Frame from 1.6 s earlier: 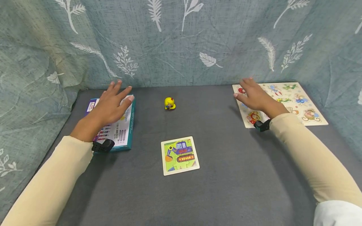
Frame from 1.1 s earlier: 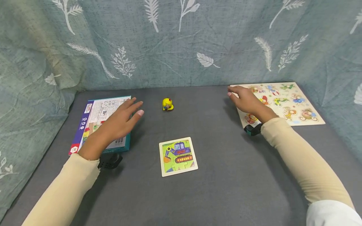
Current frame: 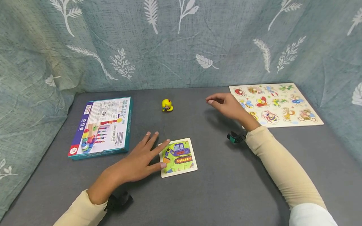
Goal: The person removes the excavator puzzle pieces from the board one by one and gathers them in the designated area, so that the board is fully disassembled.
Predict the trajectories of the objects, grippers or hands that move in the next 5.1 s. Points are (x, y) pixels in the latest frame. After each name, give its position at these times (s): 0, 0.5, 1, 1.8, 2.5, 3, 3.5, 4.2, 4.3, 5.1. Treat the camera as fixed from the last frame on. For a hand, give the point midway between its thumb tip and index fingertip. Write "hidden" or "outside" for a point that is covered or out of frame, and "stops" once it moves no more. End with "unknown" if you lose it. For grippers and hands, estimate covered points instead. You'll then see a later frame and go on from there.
left hand: (162, 151) (167, 165) stops
right hand: (200, 102) (196, 104) (187, 111) (169, 133) (163, 141) (162, 141) (164, 142) (160, 138) (160, 139) (161, 142)

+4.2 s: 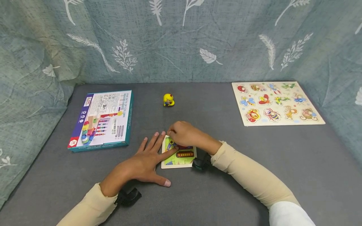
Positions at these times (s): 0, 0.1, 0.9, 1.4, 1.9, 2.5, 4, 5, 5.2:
green puzzle piece with excavator arm joint: (169, 142) (169, 142) (169, 142) (170, 143) (177, 133) (193, 120) (201, 122) stops
right hand: (161, 133) (161, 134) (162, 137) (162, 137) (171, 127) (185, 116) (194, 118) (180, 115) (178, 116)

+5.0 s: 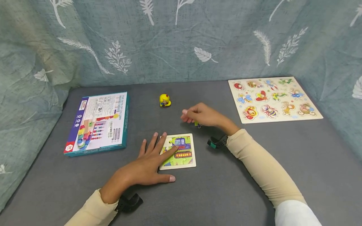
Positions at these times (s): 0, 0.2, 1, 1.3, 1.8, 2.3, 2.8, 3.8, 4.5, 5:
right hand: (177, 116) (174, 116) (165, 131) (166, 130) (164, 131) (163, 132) (161, 133) (163, 136) (165, 137) (168, 137)

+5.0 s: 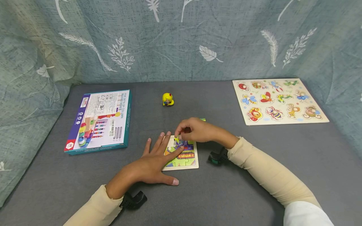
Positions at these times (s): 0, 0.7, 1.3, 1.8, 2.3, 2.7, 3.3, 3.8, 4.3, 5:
green puzzle piece with blue cab window: (180, 141) (182, 138) (187, 134) (195, 129) (200, 125) (206, 123) (211, 121) stops
right hand: (171, 137) (174, 133) (176, 129) (185, 125) (192, 120) (196, 118) (202, 117) stops

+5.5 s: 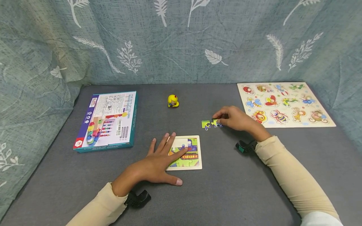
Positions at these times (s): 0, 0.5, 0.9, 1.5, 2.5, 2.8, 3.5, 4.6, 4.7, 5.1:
right hand: (208, 119) (209, 117) (208, 116) (202, 120) (192, 129) (189, 133) (184, 138) (181, 139) (181, 139) (181, 134)

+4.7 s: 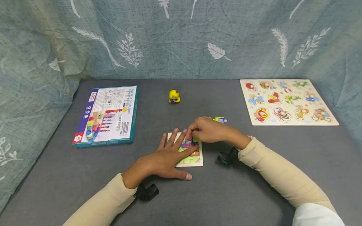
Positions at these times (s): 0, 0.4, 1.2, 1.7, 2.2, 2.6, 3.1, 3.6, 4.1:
green puzzle piece with purple cab rear: (194, 140) (194, 138) (193, 138) (192, 140) (197, 134) (204, 131) (212, 127) (219, 125) (225, 122)
right hand: (182, 136) (182, 131) (183, 135) (183, 136) (188, 130) (193, 127) (200, 123) (208, 120) (215, 117)

